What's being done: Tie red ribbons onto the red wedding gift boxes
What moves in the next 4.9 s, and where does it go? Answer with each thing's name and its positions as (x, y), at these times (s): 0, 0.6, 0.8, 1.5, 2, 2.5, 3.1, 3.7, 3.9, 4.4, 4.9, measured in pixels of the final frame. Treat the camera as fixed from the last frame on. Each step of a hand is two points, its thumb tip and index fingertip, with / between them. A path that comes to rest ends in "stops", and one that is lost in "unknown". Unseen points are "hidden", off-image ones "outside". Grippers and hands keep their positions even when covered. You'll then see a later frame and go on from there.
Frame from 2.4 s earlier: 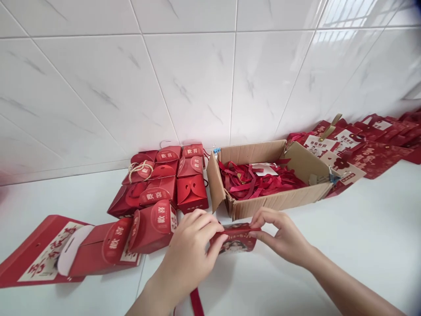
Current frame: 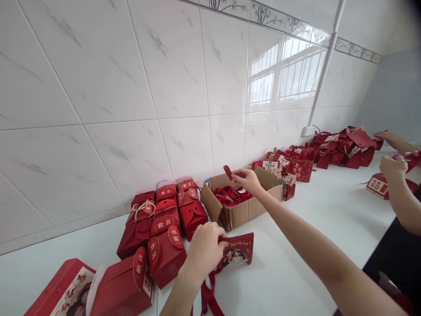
red gift box with wedding couple picture: (236, 251) (237, 255) (240, 260) (246, 266) (248, 267) (254, 270) (259, 269) (262, 267) (260, 265) (246, 258) (241, 262)
short red ribbon loop: (228, 172) (236, 221) (243, 219) (240, 220) (238, 221) (243, 223) (247, 226) (254, 228) (251, 224) (243, 219) (241, 224)
left hand: (222, 239)/(227, 240) (222, 238)/(231, 239) (222, 237)/(231, 239) (244, 235)/(245, 232) (248, 232)/(248, 232) (252, 232)/(252, 236) (250, 237)/(256, 238) (254, 235)/(260, 238) (254, 230)/(257, 233) (236, 238)/(240, 232) (234, 246)/(228, 247)
right hand: (231, 175)/(231, 178) (240, 227)/(239, 227) (245, 227)/(242, 227) (246, 231)/(244, 230) (249, 237)/(246, 224) (253, 236)/(252, 229) (257, 236)/(255, 227) (258, 237)/(261, 232) (258, 233)/(258, 228) (252, 225)/(248, 223) (250, 228)/(247, 226)

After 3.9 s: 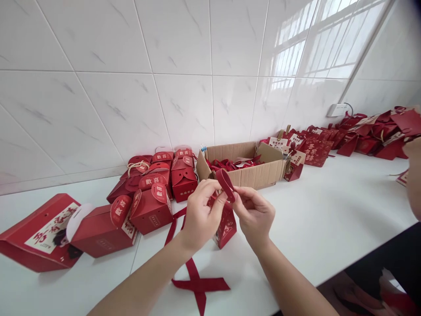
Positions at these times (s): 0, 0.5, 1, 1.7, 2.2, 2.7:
red gift box with wedding couple picture: (226, 226) (217, 220) (212, 224) (213, 232) stops
short red ribbon loop: (226, 184) (222, 181) (218, 187) (209, 209) stops
left hand: (227, 190)/(230, 194) (211, 200)/(218, 195) (208, 208)/(203, 208) (209, 213)/(200, 213) stops
right hand: (233, 195)/(233, 189) (229, 187)/(228, 187) (225, 189)/(226, 191) (218, 205)/(218, 206) (216, 210)/(218, 210) (217, 206)/(219, 207)

